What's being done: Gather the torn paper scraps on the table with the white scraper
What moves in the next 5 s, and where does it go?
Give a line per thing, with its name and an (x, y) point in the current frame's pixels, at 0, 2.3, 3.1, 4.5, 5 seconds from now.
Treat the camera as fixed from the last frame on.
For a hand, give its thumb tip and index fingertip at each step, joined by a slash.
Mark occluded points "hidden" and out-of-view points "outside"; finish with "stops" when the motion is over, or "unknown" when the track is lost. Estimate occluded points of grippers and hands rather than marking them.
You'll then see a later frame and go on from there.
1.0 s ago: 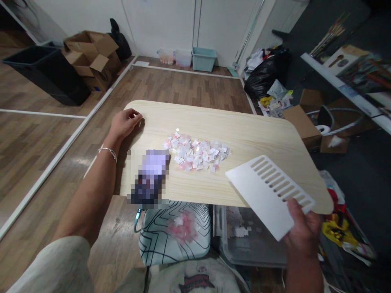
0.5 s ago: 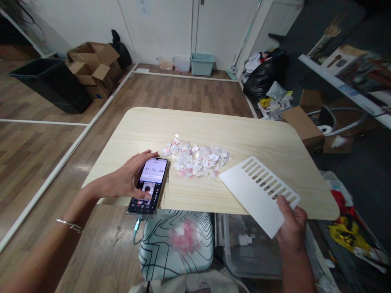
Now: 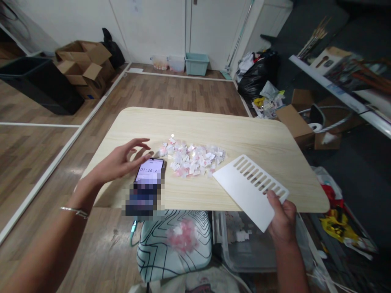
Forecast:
white slotted scraper: (252, 190) (268, 208) (264, 208) hidden (292, 229)
left hand: (151, 155)/(151, 141) (152, 123)/(151, 128) (152, 123)/(151, 128) unknown
right hand: (267, 188)/(262, 197) (277, 208)/(275, 213) (275, 206)/(273, 212) unknown

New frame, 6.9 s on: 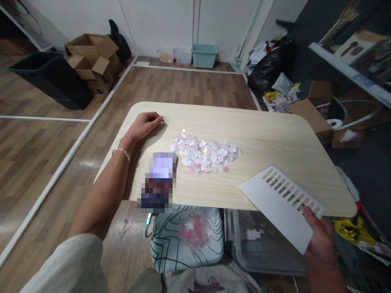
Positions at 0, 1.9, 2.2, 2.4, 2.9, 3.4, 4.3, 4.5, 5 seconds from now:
white slotted scraper: hidden hidden hidden hidden (297, 202) (285, 199) (310, 237) (291, 208) (280, 205)

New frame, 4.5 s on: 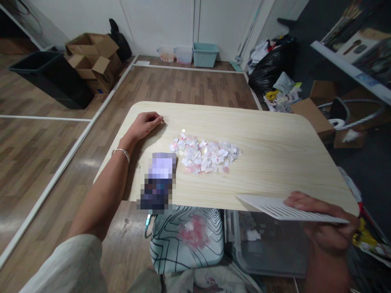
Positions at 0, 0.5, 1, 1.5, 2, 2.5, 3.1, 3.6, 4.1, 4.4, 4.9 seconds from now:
white slotted scraper: (292, 210) (282, 207) (282, 207) (282, 206) (275, 194) (272, 199) (271, 198) (275, 205) (266, 195) (266, 198) (285, 213)
left hand: (164, 119)/(162, 123) (164, 119)/(162, 124) (166, 117)/(163, 122) (158, 92)/(160, 107) (167, 103)/(164, 111) (164, 105)/(164, 112) (166, 105)/(164, 113) (168, 107)/(163, 117) (167, 108)/(154, 116) stops
right hand: (303, 213)/(298, 208) (297, 212)/(285, 202) (298, 216)/(285, 202) (295, 213)/(280, 198) (282, 200)/(265, 188) (289, 209)/(263, 195) (282, 204)/(262, 193) (284, 209)/(266, 201) (273, 203)/(256, 191) (283, 210)/(257, 195) (289, 216)/(277, 207)

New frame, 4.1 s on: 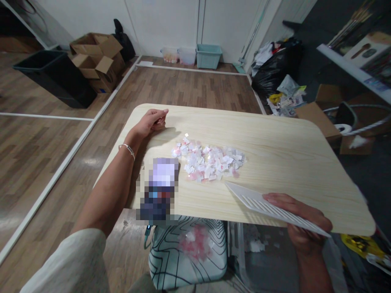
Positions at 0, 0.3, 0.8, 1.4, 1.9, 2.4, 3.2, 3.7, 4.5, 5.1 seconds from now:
white slotted scraper: (275, 209) (275, 212) (296, 229) (286, 221) (265, 229) (263, 234) (276, 210) (268, 209) (254, 198) (225, 168)
pile of torn paper scraps: (208, 160) (208, 160) (208, 160) (208, 160) (208, 160) (208, 160) (208, 160) (208, 160) (208, 160) (197, 155)
right hand: (284, 219)/(263, 203) (295, 229)/(265, 207) (299, 233)/(286, 222) (284, 228)/(288, 229) (266, 235)/(267, 237) (268, 237)/(270, 239) (276, 215)/(280, 222) (270, 214)/(271, 220) (256, 200)/(258, 214) (228, 168)/(246, 175)

